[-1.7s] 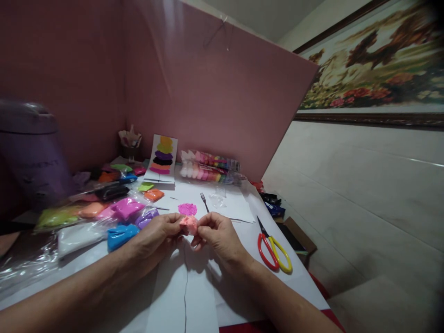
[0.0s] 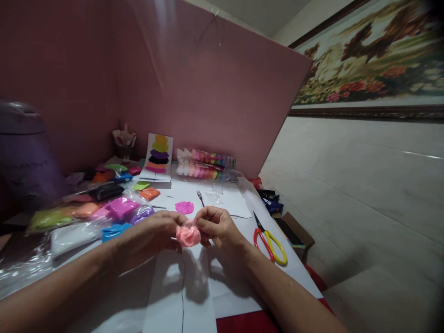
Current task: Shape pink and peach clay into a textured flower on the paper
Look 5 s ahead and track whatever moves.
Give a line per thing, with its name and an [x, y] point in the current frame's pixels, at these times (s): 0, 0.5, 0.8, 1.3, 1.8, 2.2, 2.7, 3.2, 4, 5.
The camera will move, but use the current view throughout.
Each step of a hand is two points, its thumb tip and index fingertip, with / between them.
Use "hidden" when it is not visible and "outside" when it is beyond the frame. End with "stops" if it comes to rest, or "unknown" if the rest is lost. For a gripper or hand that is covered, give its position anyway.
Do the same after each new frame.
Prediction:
peach clay lump: [188, 236] [191, 243] [192, 258] [191, 254] [183, 238] [191, 236] [177, 233] [188, 238] [176, 235] [175, 237]
small clear plastic clay wrapper: [190, 226] [191, 230] [193, 240] [191, 236] [189, 226] [192, 226] [188, 224] [195, 226] [186, 223] [185, 225]
left hand: [184, 232]/[192, 230] [193, 235]/[195, 235] [193, 247]/[197, 249] [192, 241]/[190, 239] [191, 224]/[190, 229] [192, 220]/[186, 235] [192, 218]/[181, 226] [194, 218]/[182, 237] [189, 214]/[180, 229] [190, 209]/[178, 227]
right hand: [196, 221]/[198, 224] [195, 223]/[197, 224] [192, 227]/[195, 228] [194, 224]/[196, 227] [197, 226]/[194, 223] [193, 223]/[193, 225] [198, 215]/[196, 220] [198, 223]/[193, 226] [189, 223]/[190, 229] [194, 223]/[189, 224]

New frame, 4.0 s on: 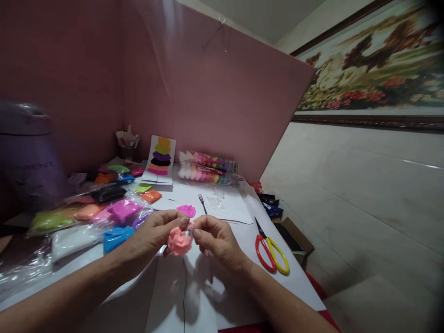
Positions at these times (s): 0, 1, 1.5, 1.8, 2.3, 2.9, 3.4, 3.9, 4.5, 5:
peach clay lump: [179, 241] [179, 243] [181, 245] [176, 245] [195, 241] [202, 222] [200, 219] [194, 220] [194, 218] [191, 225]
small clear plastic clay wrapper: [189, 228] [188, 230] [190, 232] [191, 231] [195, 225] [191, 217] [188, 216] [185, 220] stops
left hand: [193, 220]/[183, 235] [194, 215]/[181, 232] [196, 217]/[180, 238] [194, 214]/[180, 235] [194, 220]/[193, 229] [191, 209]/[191, 222] [187, 207]/[190, 218] [186, 210]/[185, 223] [191, 216]/[187, 220] [191, 212]/[188, 228]
right hand: [193, 229]/[193, 235] [197, 229]/[192, 229] [199, 230]/[193, 235] [197, 221]/[194, 229] [198, 216]/[194, 225] [200, 222]/[198, 218] [192, 227]/[196, 213] [196, 220]/[199, 221] [197, 221]/[197, 223] [199, 223]/[199, 227]

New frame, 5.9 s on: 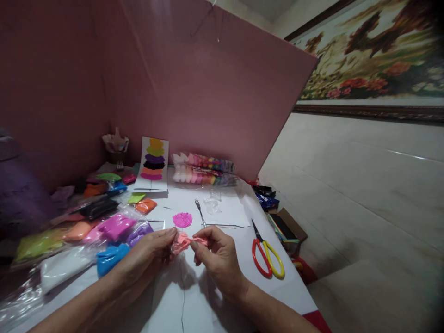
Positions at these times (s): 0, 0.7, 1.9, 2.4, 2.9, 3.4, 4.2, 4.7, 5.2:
peach clay lump: [184, 241] [191, 242] [188, 247] [196, 237] [197, 235] [196, 244] [196, 246] [185, 251] [203, 244]
small clear plastic clay wrapper: [177, 244] [184, 239] [181, 247] [186, 237] [186, 236] [188, 244] [189, 248] stops
left hand: [181, 227]/[183, 243] [192, 248]/[189, 248] [188, 238]/[186, 258] [187, 236]/[189, 231] [187, 237]/[188, 229] [190, 241]/[196, 244] [195, 255]/[199, 249] [189, 258]/[195, 267] [186, 256]/[201, 262]
right hand: [191, 242]/[195, 242] [194, 244]/[195, 244] [189, 246]/[194, 247] [204, 229]/[205, 233] [210, 225]/[206, 226] [193, 242]/[196, 241] [199, 247]/[193, 241] [196, 254]/[188, 254] [212, 244]/[203, 242]

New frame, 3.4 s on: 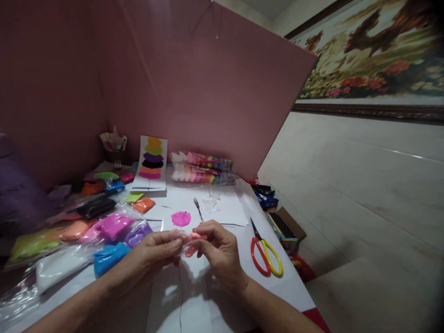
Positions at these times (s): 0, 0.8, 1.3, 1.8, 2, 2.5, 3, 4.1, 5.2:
peach clay lump: [194, 242] [194, 245] [183, 250] [200, 242] [183, 254] [195, 248] [184, 293] [185, 287] [189, 251]
small clear plastic clay wrapper: [186, 242] [187, 247] [188, 247] [190, 247] [189, 248] [187, 250] [181, 274] [183, 271] [182, 245]
left hand: [188, 240]/[194, 242] [192, 254]/[197, 248] [187, 257]/[192, 266] [184, 255]/[199, 261] [185, 260]/[194, 269] [187, 263]/[199, 270] [180, 267]/[178, 282] [187, 255]/[186, 266] [179, 240]/[178, 242]
right hand: [191, 241]/[194, 240] [197, 245]/[190, 239] [194, 253]/[185, 252] [210, 243]/[201, 241] [196, 260]/[185, 252] [201, 254]/[194, 249] [189, 254]/[183, 248] [197, 249]/[193, 252] [202, 259]/[192, 254]

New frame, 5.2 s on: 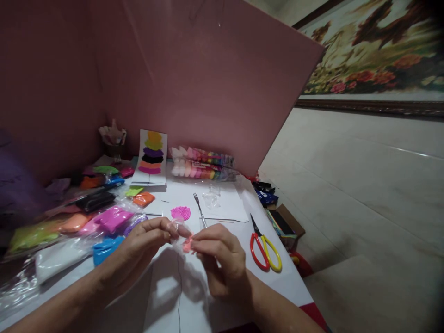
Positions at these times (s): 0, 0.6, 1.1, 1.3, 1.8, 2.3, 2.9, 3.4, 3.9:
peach clay lump: [188, 245] [190, 242] [182, 244] [180, 246] [186, 244] [186, 241] [188, 240] [195, 250] [194, 267]
small clear plastic clay wrapper: [180, 239] [180, 236] [178, 235] [178, 239] [180, 234] [179, 235] [179, 238] [181, 245] [182, 259]
left hand: [178, 234]/[176, 236] [178, 228]/[180, 234] [182, 225]/[180, 230] [183, 226]/[180, 233] [184, 245]/[184, 236] [183, 241]/[175, 238] [185, 234]/[182, 235] [187, 241]/[185, 246] [186, 264]/[187, 266]
right hand: [201, 253]/[190, 248] [206, 249]/[198, 241] [194, 256]/[183, 248] [192, 254]/[185, 245] [198, 243]/[189, 237] [193, 248]/[189, 238] [194, 239]/[193, 238] [197, 221]/[191, 241] [185, 244]/[194, 250]

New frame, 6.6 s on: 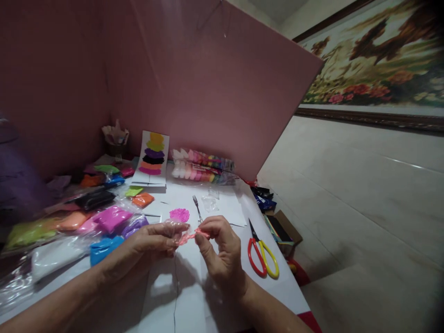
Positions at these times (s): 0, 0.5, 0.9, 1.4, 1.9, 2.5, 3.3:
left hand: [180, 243]/[189, 228] [180, 243]/[189, 227] [184, 230]/[185, 232] [179, 225]/[183, 232] [178, 222]/[183, 230] [185, 236]/[184, 229] [184, 229]/[174, 235]
right hand: [200, 237]/[200, 236] [195, 242]/[191, 235] [194, 248]/[181, 241] [192, 250]/[179, 246] [200, 239]/[196, 232] [201, 220]/[201, 222] [193, 238]/[194, 230]

